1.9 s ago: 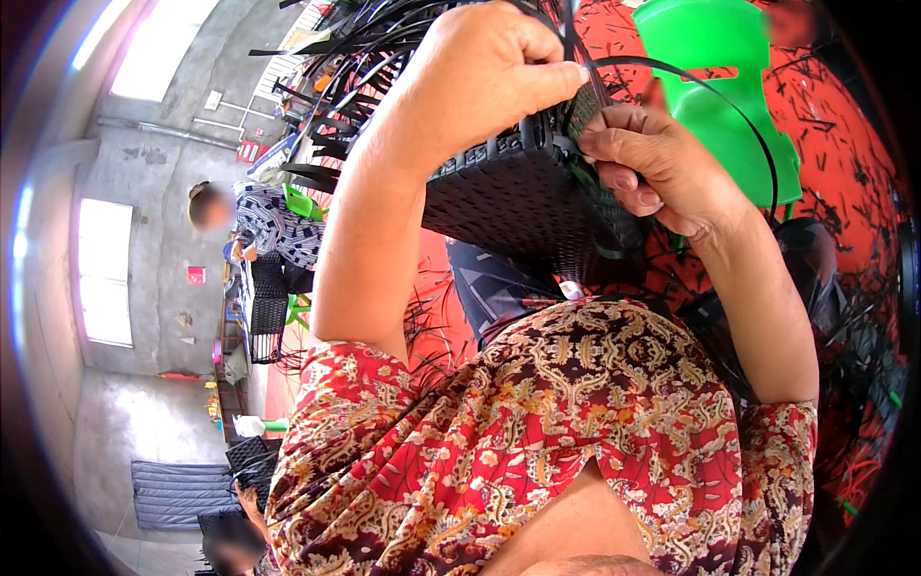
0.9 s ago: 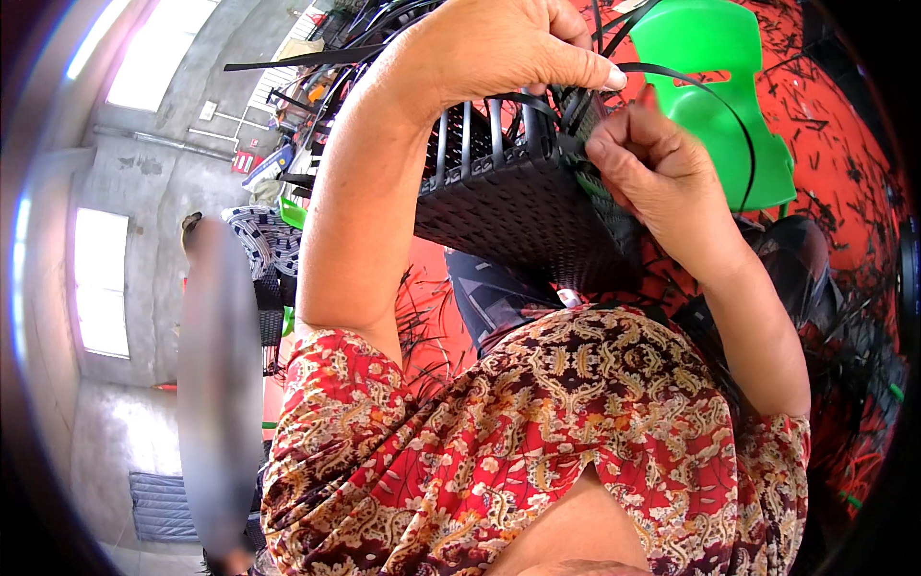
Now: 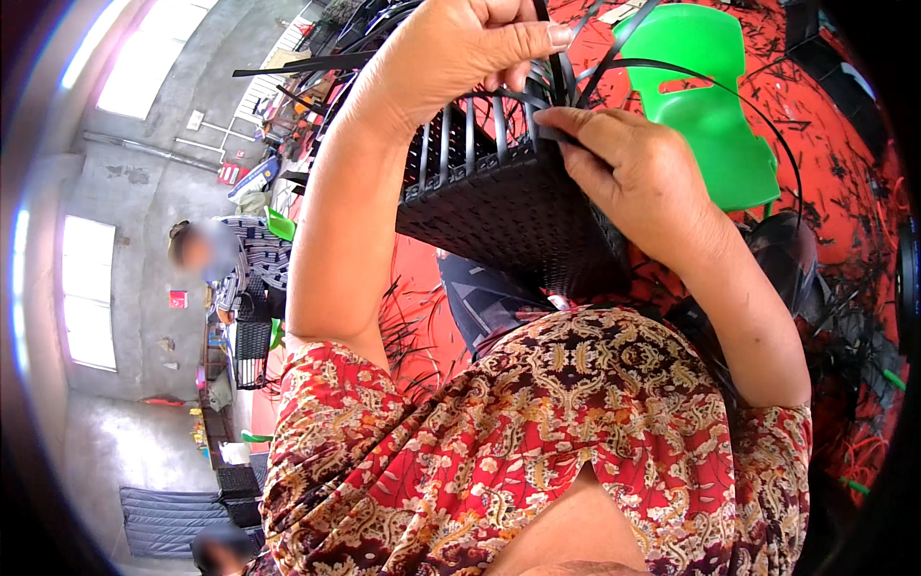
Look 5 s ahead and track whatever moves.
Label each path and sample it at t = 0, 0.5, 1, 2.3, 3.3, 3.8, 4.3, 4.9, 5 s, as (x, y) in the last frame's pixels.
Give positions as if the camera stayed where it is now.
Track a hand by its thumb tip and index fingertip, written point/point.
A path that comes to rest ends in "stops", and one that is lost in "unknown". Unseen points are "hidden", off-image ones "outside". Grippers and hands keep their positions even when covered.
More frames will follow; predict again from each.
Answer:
black woven basket: (507, 173) (520, 167) (514, 168) (487, 137) (469, 112) (493, 89) (491, 106) (471, 107) (473, 105)
black plastic weaving strip: hidden hidden hidden hidden hidden hidden hidden (568, 184) (567, 210)
left hand: (565, 37)/(558, 51) (508, 114)/(512, 96) (554, 61)/(552, 62) outside (486, 94)/(462, 91) (409, 96)/(417, 83) (383, 95)/(400, 74) (403, 96)/(409, 73) (394, 99)/(410, 82)
right hand: (565, 147)/(554, 124) (567, 124)/(564, 127) (579, 137)/(574, 122) (554, 131)/(524, 137) (509, 161)/(485, 161) (442, 177)/(422, 174) (400, 193)/(395, 194) (410, 209)/(405, 190) (412, 229)/(404, 197)

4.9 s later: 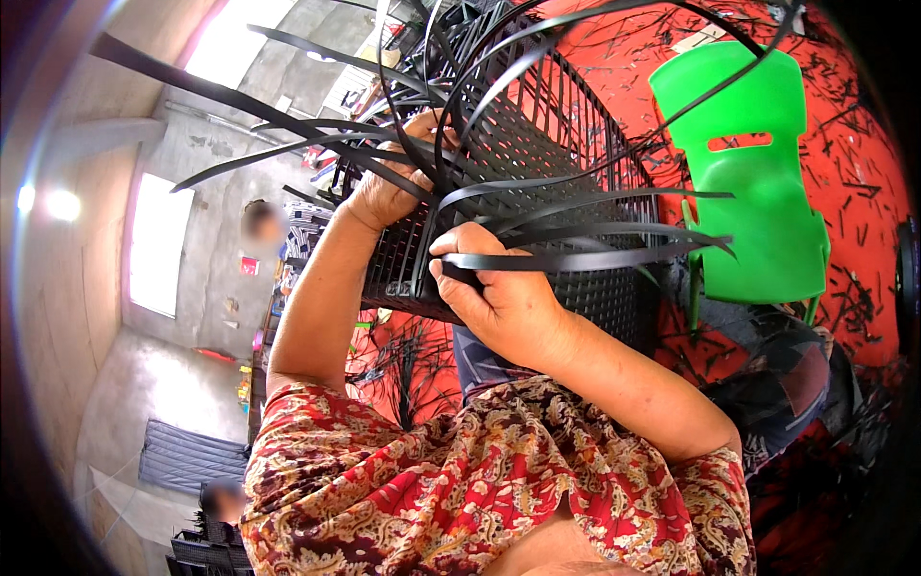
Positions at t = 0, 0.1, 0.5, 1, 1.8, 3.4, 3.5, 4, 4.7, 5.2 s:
black woven basket: (504, 180) (506, 176) (495, 198) (488, 241) (510, 251) (519, 242) (535, 240) (541, 243) (513, 257) (537, 252)
black plastic weaving strip: (576, 261) (574, 281) (555, 372) (626, 210) (690, 300) (583, 200) (603, 200) (612, 213) (518, 239) (559, 207)
left hand: (446, 168)/(459, 131) (439, 171)/(459, 140) (449, 187)/(458, 163) (477, 226)/(482, 185) (509, 218)/(513, 206) (548, 201)/(550, 195) (571, 204)/(569, 197) (580, 209)/(578, 195) (504, 208)/(511, 205) (531, 202)/(533, 186)
right hand: (444, 272)/(441, 257) (447, 284)/(442, 260) (456, 286)/(447, 260) (502, 248)/(496, 234) (671, 310)/(647, 293) (581, 196)/(605, 225) (605, 191)/(627, 223) (616, 212)/(637, 236) (566, 262)/(567, 235) (561, 195)/(562, 174)

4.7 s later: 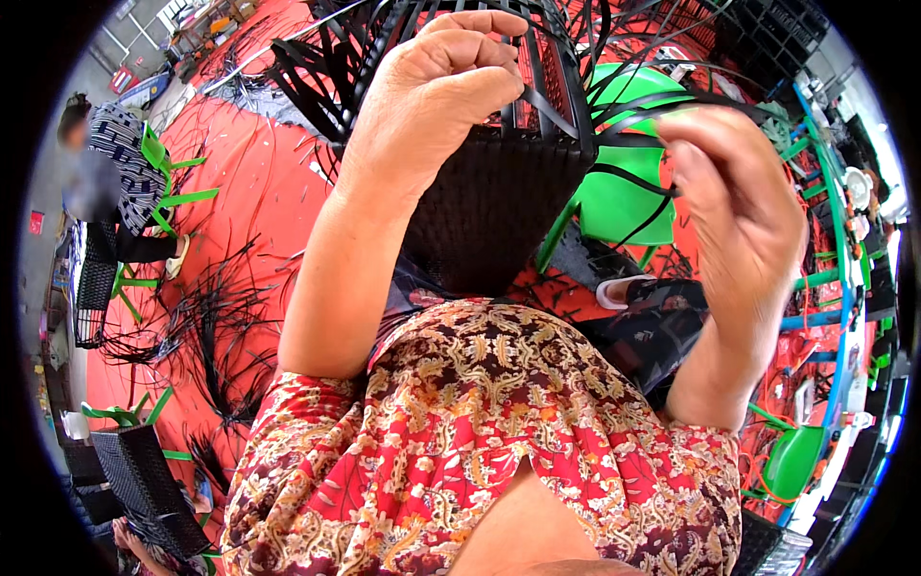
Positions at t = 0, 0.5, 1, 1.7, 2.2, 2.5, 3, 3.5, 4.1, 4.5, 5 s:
black woven basket: (489, 144) (489, 154) (485, 152) (467, 143) (465, 142) (462, 138) (447, 133) (428, 138) (453, 130) stops
black plastic weaving strip: (554, 115) (559, 108) (552, 120) (477, 94) (485, 109) (486, 104) (446, 94) (433, 104) (439, 106) (432, 110) (423, 108)
left hand: (507, 85)/(521, 84) (504, 98)/(505, 85) (524, 118)/(521, 106) (460, 89)/(457, 87) (457, 98)/(452, 94) (467, 106)/(459, 102) (425, 94)/(420, 87) (380, 137)/(380, 118) (403, 113)/(398, 106) (396, 111)/(392, 93) (397, 110)/(400, 104)
right hand: (683, 143)/(672, 124) (577, 97)/(584, 80) (564, 112)/(571, 101) (494, 95)/(518, 99) (495, 99)/(521, 107) (490, 100)/(508, 97) (463, 77)/(463, 73) (447, 91)/(473, 102) (448, 101)/(472, 104) (437, 93)/(444, 93) (429, 97)/(443, 92)

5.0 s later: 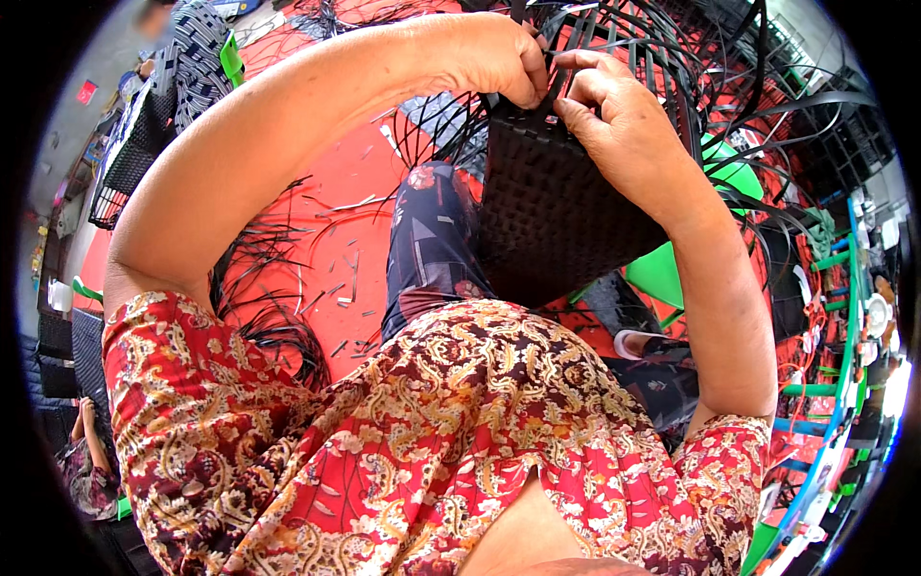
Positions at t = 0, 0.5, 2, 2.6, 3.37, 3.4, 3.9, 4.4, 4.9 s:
black woven basket: (576, 144) (594, 158) (608, 161) (599, 163) (575, 146) (574, 146) (561, 138) (594, 151) (595, 153)
black plastic weaving strip: (550, 112) (465, 112) (489, 109) (474, 118) (472, 122) (470, 122) (471, 117) (487, 76) (500, 73)
left hand: (524, 104)/(526, 100) (393, 105)/(393, 105) (411, 119)/(425, 120) (397, 128)/(415, 122) (401, 132)/(413, 138) (401, 132)/(411, 139) (399, 116)/(407, 118) (454, 93)/(478, 100) (525, 91)/(507, 116)
right hand: (563, 106)/(574, 106) (739, 228)/(741, 212) (703, 222)/(711, 199) (709, 204)/(712, 201) (649, 199)/(637, 140) (649, 198)/(636, 140) (644, 193)/(661, 154) (649, 158)/(649, 162) (637, 130)/(624, 163)

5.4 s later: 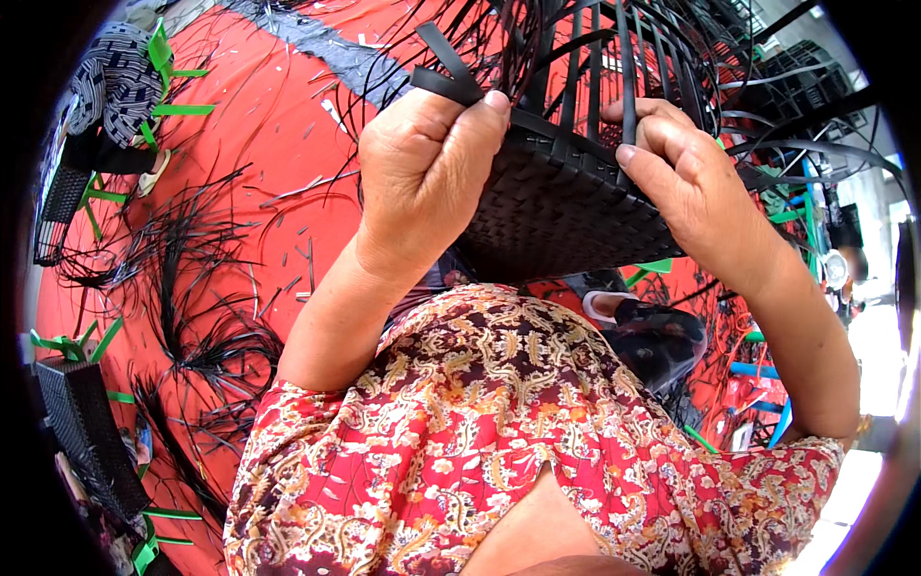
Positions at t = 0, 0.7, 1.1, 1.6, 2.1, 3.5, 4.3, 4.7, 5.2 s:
black woven basket: (576, 151) (583, 140) (579, 141) (585, 131) (602, 136) (592, 156) (605, 160) (597, 154) (597, 150)
black plastic weaving strip: (453, 89) (473, 60) (449, 80) (503, 55) hidden (452, 114) (433, 80) (413, 79) (413, 84)
left hand: (494, 105)/(488, 138) (513, 73)/(505, 123) (492, 92)/(484, 144) (509, 127)/(494, 124) (516, 105)/(523, 87) (411, 105)/(384, 121) (586, 160)/(599, 144) (561, 165)/(623, 106) (560, 164)/(622, 91)
right hand: (625, 157)/(653, 178) (597, 130)/(604, 126) (601, 133)/(606, 124) (586, 149)/(606, 119) (582, 149)/(610, 125) (696, 208)/(704, 179) (641, 206)/(660, 176) (638, 200)/(654, 154) (628, 191)/(641, 160)

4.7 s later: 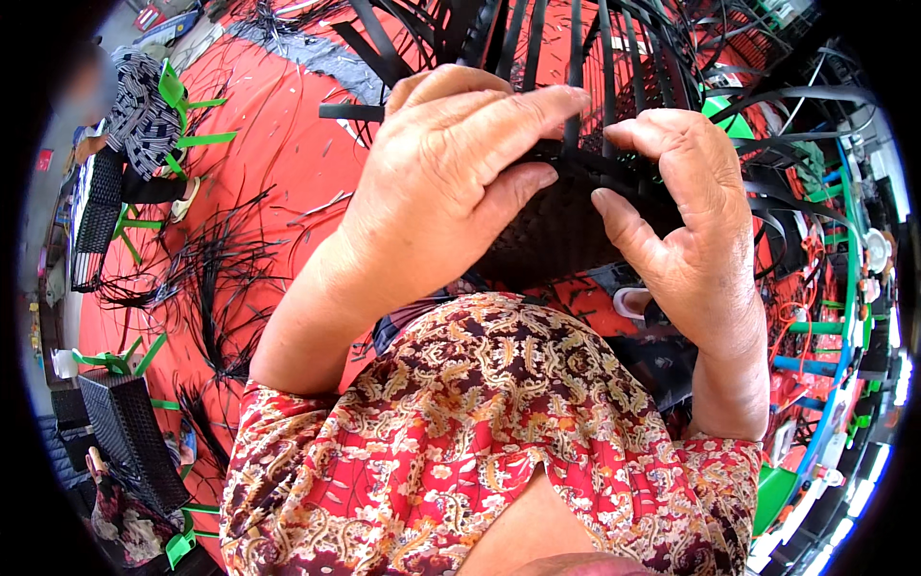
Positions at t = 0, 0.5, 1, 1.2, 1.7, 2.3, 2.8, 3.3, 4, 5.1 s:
black woven basket: (561, 151) (557, 148) (549, 152) (550, 140) (568, 148) (567, 150) (544, 136) (530, 124) (547, 107) (560, 130)
black plastic weaving strip: (353, 112) (353, 118) (399, 100) (399, 100) (443, 71) (426, 74) (379, 77) (399, 63) (399, 49) hidden
left hand: (525, 169)/(577, 93) (520, 168)/(568, 77) (340, 176)/(313, 154) (443, 146)/(432, 145) (500, 106)/(470, 112) (481, 91)/(463, 111) (411, 87)/(409, 137) (391, 100)/(378, 104) (424, 85)/(394, 73) (463, 106)/(462, 92)
right hand: (620, 195)/(626, 142) (605, 187)/(610, 151) (614, 170)/(614, 149) (613, 153)/(594, 123) (596, 135)/(609, 135) (595, 133)/(604, 135) (574, 132)/(571, 126) (566, 152)/(561, 111) (562, 157)/(557, 118) (542, 150)/(552, 113)

